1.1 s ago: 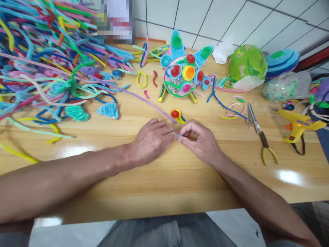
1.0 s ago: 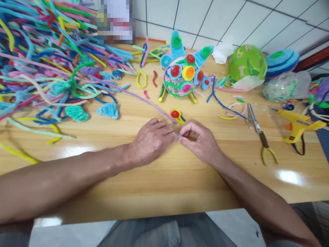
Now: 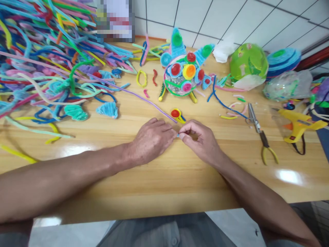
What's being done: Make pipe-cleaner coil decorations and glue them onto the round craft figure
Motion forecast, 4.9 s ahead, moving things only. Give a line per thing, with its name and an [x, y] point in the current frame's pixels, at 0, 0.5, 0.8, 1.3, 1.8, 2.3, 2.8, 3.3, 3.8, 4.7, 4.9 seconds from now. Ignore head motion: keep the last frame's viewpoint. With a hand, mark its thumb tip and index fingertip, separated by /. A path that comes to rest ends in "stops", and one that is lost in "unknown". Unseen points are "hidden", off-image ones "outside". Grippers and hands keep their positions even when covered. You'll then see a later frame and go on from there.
left hand: [175, 135]/[169, 140] [175, 135]/[169, 140] [175, 132]/[172, 138] [174, 132]/[171, 139] [174, 133]/[170, 139] [175, 132]/[171, 138] [173, 129]/[169, 137] [175, 130]/[176, 136] [177, 131]/[177, 137] [175, 135]/[171, 141] [175, 135]/[172, 140]
right hand: [181, 134]/[181, 136] [182, 133]/[181, 133] [181, 133]/[179, 133] [181, 132]/[180, 133] [179, 132]/[177, 135] [180, 132]/[178, 135] [182, 132]/[181, 126] [181, 131]/[181, 135] stops

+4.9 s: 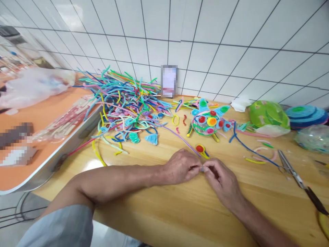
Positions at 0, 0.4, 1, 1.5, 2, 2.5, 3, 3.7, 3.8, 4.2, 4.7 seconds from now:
light blue pipe-cleaner coil: [203, 169] [204, 163] [204, 167] [202, 166] [202, 164] [203, 164] [204, 166] [203, 164] [203, 164] [205, 162] [203, 155]
left hand: [199, 167]/[196, 172] [201, 163]/[202, 166] [200, 165]/[200, 168] [203, 165]/[201, 168] [206, 169]/[205, 164] [201, 165]/[202, 168] [203, 165]/[203, 169] [204, 166]/[202, 168] [206, 167]/[203, 167] [204, 164]/[202, 167] [202, 153]/[196, 160]
right hand: [205, 167]/[203, 169] [204, 165]/[203, 168] [204, 167]/[203, 170] [203, 167]/[203, 171] [204, 167]/[204, 170] [205, 167]/[204, 170] [204, 167]/[203, 170] [204, 166]/[203, 169] [205, 166]/[203, 169] [206, 164]/[205, 166] [213, 164]/[213, 157]

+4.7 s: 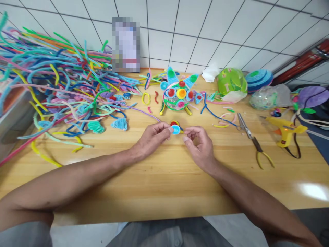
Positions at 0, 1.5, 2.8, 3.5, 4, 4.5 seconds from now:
light blue pipe-cleaner coil: [176, 130] [183, 135] [178, 141] [180, 143] [178, 143] [179, 140]
left hand: [174, 128]/[169, 136] [174, 138]/[172, 145] [180, 144]/[174, 145] stops
right hand: [185, 136]/[186, 130] [184, 139]/[184, 139] [181, 143]/[183, 145] [182, 143]/[185, 145] [180, 143]/[182, 144] [180, 143]/[182, 143]

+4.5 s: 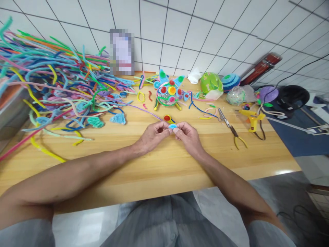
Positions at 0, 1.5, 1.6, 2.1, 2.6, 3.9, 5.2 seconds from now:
light blue pipe-cleaner coil: [173, 127] [244, 121] [246, 119] [215, 126] [219, 128] [240, 80] [235, 81]
yellow hot glue gun: [253, 117] [257, 113] [260, 110] [229, 108] [229, 107] [224, 95] [224, 96]
left hand: [174, 130]/[170, 132] [192, 141]/[184, 144] [194, 140]/[186, 144] [213, 122]/[215, 117] [224, 128]/[222, 118] [221, 107]/[216, 107] [221, 109]/[214, 110]
right hand: [174, 128]/[175, 131] [245, 120]/[247, 124] [248, 119]/[249, 122] [216, 125]/[215, 127] [223, 127]/[220, 130] [243, 74]/[242, 83] [240, 74]/[235, 85]

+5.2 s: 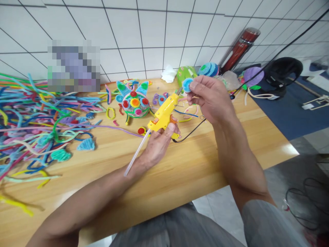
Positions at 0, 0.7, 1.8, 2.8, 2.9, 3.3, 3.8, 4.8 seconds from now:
light blue pipe-cleaner coil: [188, 85] [188, 85] [194, 81] [183, 129] [191, 125] [186, 133] [175, 128] [176, 132]
yellow hot glue gun: [164, 115] [165, 115] [164, 116] [182, 111] [183, 111] [176, 117] [186, 111] [194, 110]
left hand: [176, 123]/[176, 121] [177, 124]/[176, 123] [177, 125]/[174, 126] [178, 130]/[179, 113] [178, 131]/[180, 113] [181, 137]/[192, 125] [178, 130]/[173, 132] [177, 136]/[169, 131]
right hand: [188, 78]/[192, 88] [187, 79]/[191, 88] [193, 73]/[197, 86] [185, 129]/[183, 127] [190, 125]/[186, 122] [187, 134]/[182, 133] [189, 126]/[193, 123] [186, 133]/[187, 124]

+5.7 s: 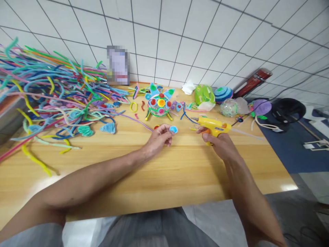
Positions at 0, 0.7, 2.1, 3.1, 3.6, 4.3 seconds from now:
yellow hot glue gun: [214, 126] [200, 131] stops
right hand: [203, 133]/[201, 130] [195, 136]/[194, 137] [194, 137]/[194, 140] stops

